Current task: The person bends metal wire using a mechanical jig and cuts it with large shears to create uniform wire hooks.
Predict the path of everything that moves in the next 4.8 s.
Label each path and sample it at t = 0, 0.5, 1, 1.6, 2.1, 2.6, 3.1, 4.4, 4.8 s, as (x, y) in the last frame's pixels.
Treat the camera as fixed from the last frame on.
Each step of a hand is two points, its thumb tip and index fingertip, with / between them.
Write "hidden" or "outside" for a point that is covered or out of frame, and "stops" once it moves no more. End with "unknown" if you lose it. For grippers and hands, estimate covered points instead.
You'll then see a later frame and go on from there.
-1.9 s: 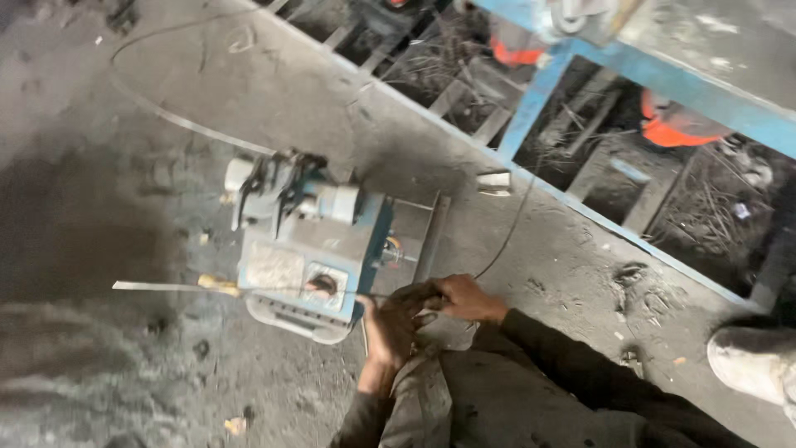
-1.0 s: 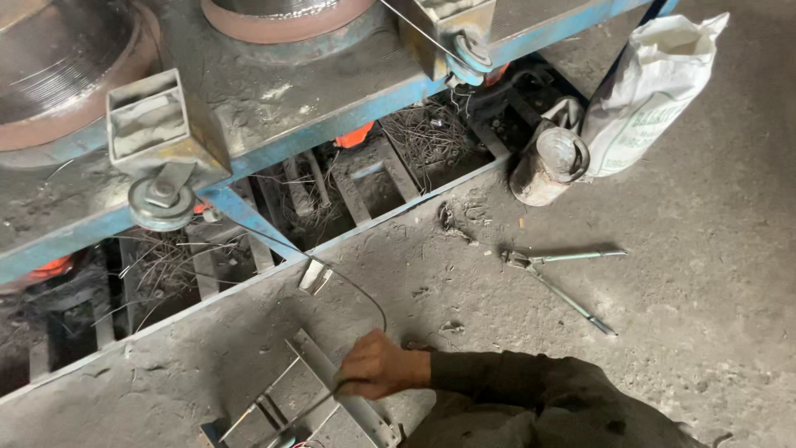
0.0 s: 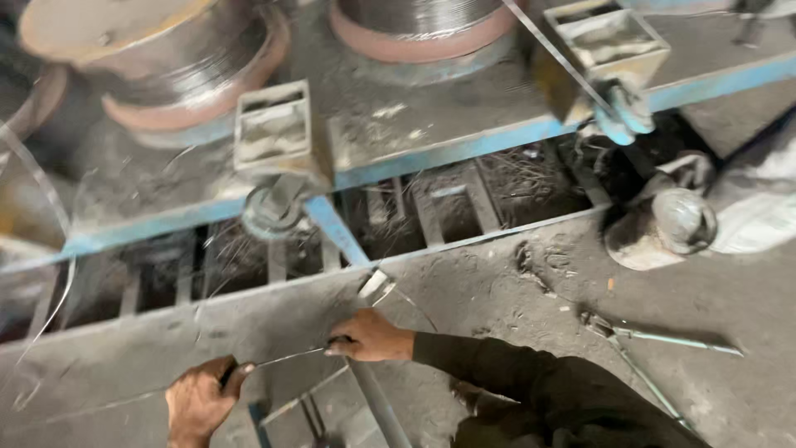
long steel wire: (292, 356) (342, 391) (364, 379) (321, 389) (304, 391) (309, 388) (309, 386) (301, 377) (300, 385)
left hand: (250, 364)/(230, 380) (300, 416)/(273, 419) (321, 398)/(296, 399) (252, 424)/(226, 430) (270, 404)/(261, 413) (246, 414)/(232, 420) (254, 411)/(237, 425) (256, 396)/(235, 421) (255, 407)/(234, 428)
right hand: (331, 352)/(333, 341) (403, 369)/(391, 365) (427, 359)/(418, 353) (393, 357)/(380, 353) (345, 377)/(318, 379) (346, 376)/(319, 376) (343, 375)/(317, 376) (338, 364)/(315, 366) (345, 367)/(320, 372)

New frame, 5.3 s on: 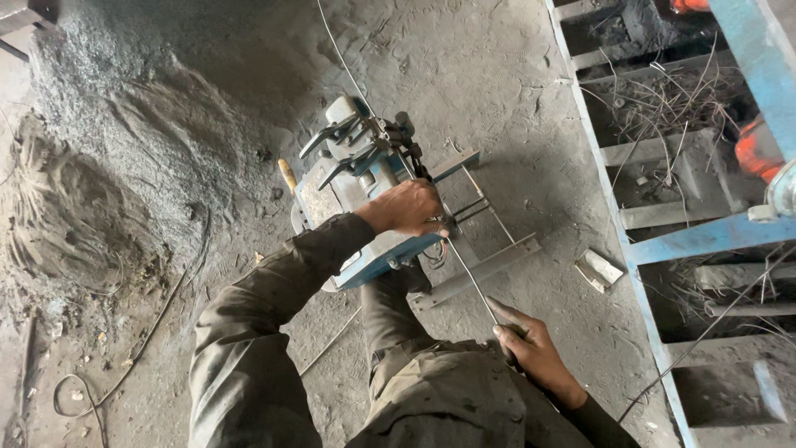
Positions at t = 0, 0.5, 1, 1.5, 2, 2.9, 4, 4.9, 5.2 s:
flat file with yellow handle: (297, 199) (297, 199) (297, 199) (297, 199) (297, 199) (297, 199) (312, 269) (325, 263) (305, 290)
long steel wire: (470, 276) (463, 273) (459, 272) (471, 286) (446, 292) hidden (434, 312) stops
left hand: (449, 233)/(428, 215) (440, 230)/(422, 211) (434, 226)/(429, 213) (442, 229)/(423, 219) (425, 283)/(423, 263) (373, 325)/(372, 311) (312, 240)/(322, 235) (308, 200)/(320, 201) (316, 224)/(329, 227)
right hand: (497, 331)/(488, 297) (487, 322)/(479, 290) (484, 326)/(476, 289) (506, 317)/(480, 288) (491, 361)/(488, 338) (427, 289)/(417, 292) (359, 310)/(363, 317) (377, 340)/(379, 343) (373, 344)/(371, 344)

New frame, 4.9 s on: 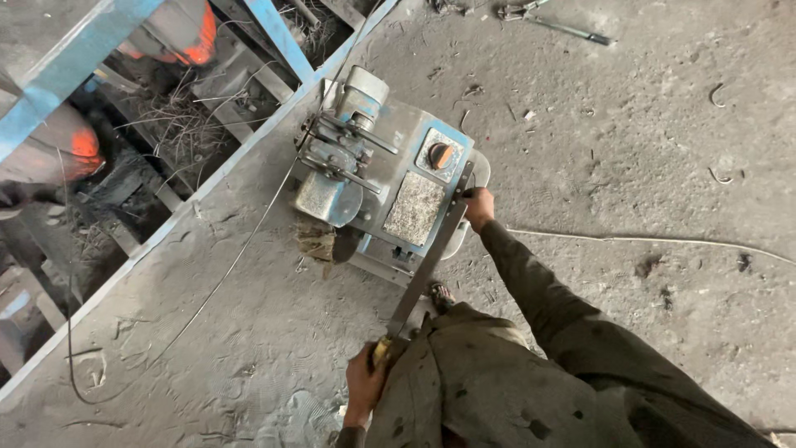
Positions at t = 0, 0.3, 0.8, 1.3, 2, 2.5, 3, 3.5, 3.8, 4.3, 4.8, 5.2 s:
flat file with yellow handle: (422, 271) (438, 243) (403, 205) (452, 243) (413, 282) (394, 294) (403, 266) (399, 251) (401, 232) (404, 216) (396, 235) (386, 263)
long curved steel wire: (218, 286) (218, 286) (218, 286) (218, 286) (218, 286) (218, 286) (218, 286) (218, 286) (218, 286) (212, 310) (212, 310) (200, 321)
left hand: (386, 355)/(380, 344) (392, 311)/(387, 298) (392, 286)/(387, 281) (410, 251)/(405, 232) (389, 250)/(384, 229) (389, 250)/(385, 231) (387, 244)/(385, 228) (399, 226)/(395, 208) (345, 115)/(345, 104) (336, 195)/(327, 175) (328, 216)/(325, 192) (317, 245)/(320, 219)
right hand: (457, 196)/(460, 196) (463, 194)/(466, 200) (451, 219)/(434, 213) (496, 276)/(494, 270) (447, 274)/(455, 271) (436, 291)/(445, 293) (439, 259)/(445, 254) (410, 271)/(449, 227) (416, 251)/(449, 205) (419, 234)/(446, 190) (413, 251)/(441, 209) (406, 276)/(436, 240)

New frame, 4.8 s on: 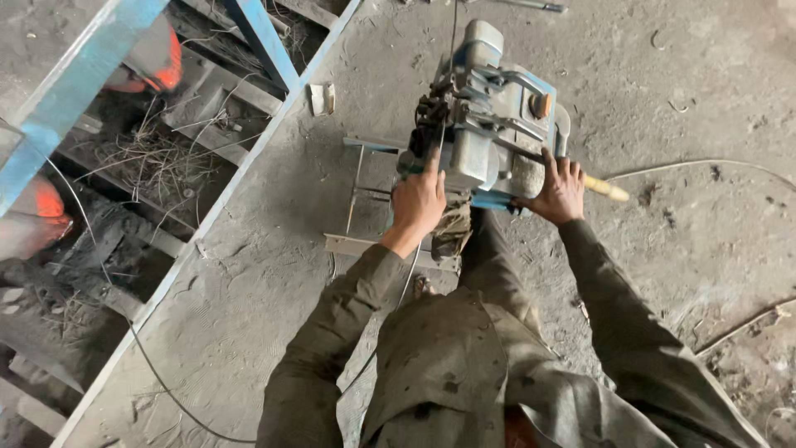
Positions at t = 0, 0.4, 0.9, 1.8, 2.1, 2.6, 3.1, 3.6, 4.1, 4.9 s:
flat file with yellow handle: (549, 163) (552, 196) (551, 204) (550, 204) (549, 201) (553, 207) (554, 208) (554, 210) (551, 211) (540, 205)
long curved steel wire: (410, 271) (397, 292) (393, 302) (414, 248) (412, 239) (410, 239) (409, 241) (409, 242) (402, 238) (404, 259)
left hand: (443, 169)/(434, 142) (438, 203)/(434, 174) (435, 215)/(431, 183) (426, 221)/(422, 192) (422, 224)/(417, 196) (415, 231)/(410, 203) (416, 229)/(409, 203) (416, 231)/(411, 206) (409, 230)/(402, 206) (405, 234)/(401, 245)
right hand: (514, 204)/(547, 146) (516, 231)/(553, 179) (515, 235)/(550, 185) (513, 228)/(540, 188) (515, 226)/(538, 184) (513, 230)/(532, 187) (513, 234)/(532, 189) (514, 233)/(533, 190) (509, 233)/(531, 191) (504, 219)/(526, 188)

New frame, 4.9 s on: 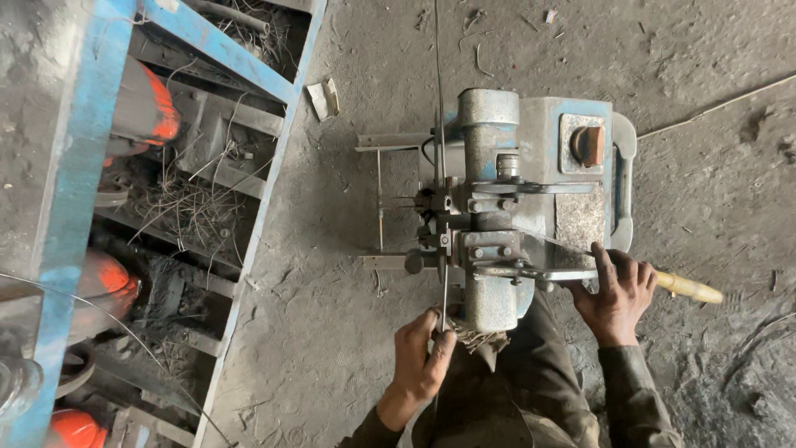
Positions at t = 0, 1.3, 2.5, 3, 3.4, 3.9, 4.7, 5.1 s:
flat file with yellow handle: (614, 264) (634, 288) (637, 293) (638, 289) (638, 289) (640, 284) (639, 286) (644, 270)
long steel wire: (439, 75) (437, 83) (438, 81) (436, 84) (434, 85) (433, 84) (474, 98) (474, 98)
long curved steel wire: (443, 324) (439, 368) (439, 368) (439, 368) (439, 368) (439, 368) (439, 368) (439, 352)
left hand: (446, 327)/(441, 334) (437, 89)/(432, 74) (437, 94)/(431, 77) (435, 99)/(427, 81) (432, 102)/(423, 84) (429, 105)/(423, 86) (393, 211)/(382, 184) (469, 378)/(445, 334)
right hand: (564, 274)/(597, 243) (575, 303)/(603, 262) (579, 305)/(606, 268) (587, 301)/(607, 263) (581, 299)/(605, 262) (582, 297)/(607, 258) (585, 299)/(610, 261) (587, 285)/(616, 244)

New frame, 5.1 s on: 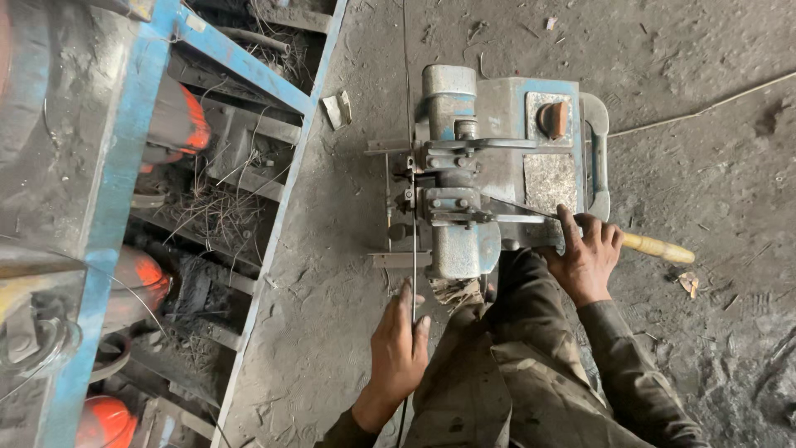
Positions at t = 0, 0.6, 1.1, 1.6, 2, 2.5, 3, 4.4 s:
flat file with yellow handle: (587, 229) (587, 227) (586, 223) (590, 226) (591, 230) (595, 214) (578, 219) (607, 228)
long curved steel wire: (413, 311) (412, 306) (409, 293) (423, 292) (425, 290) (422, 303) (418, 314) (435, 259)
left hand: (427, 318)/(405, 280) (419, 313)/(419, 286) (424, 331)/(422, 307) (419, 329)/(415, 293) (417, 321)/(415, 284) (429, 328)/(422, 293) (425, 335)/(416, 303) (427, 294)/(422, 256)
right hand: (542, 246)/(561, 207) (544, 247)/(559, 205) (542, 244)/(561, 201) (536, 234)/(568, 198) (537, 235)/(571, 196) (545, 231)/(570, 191) (533, 242)/(549, 200) (544, 232)/(587, 195)

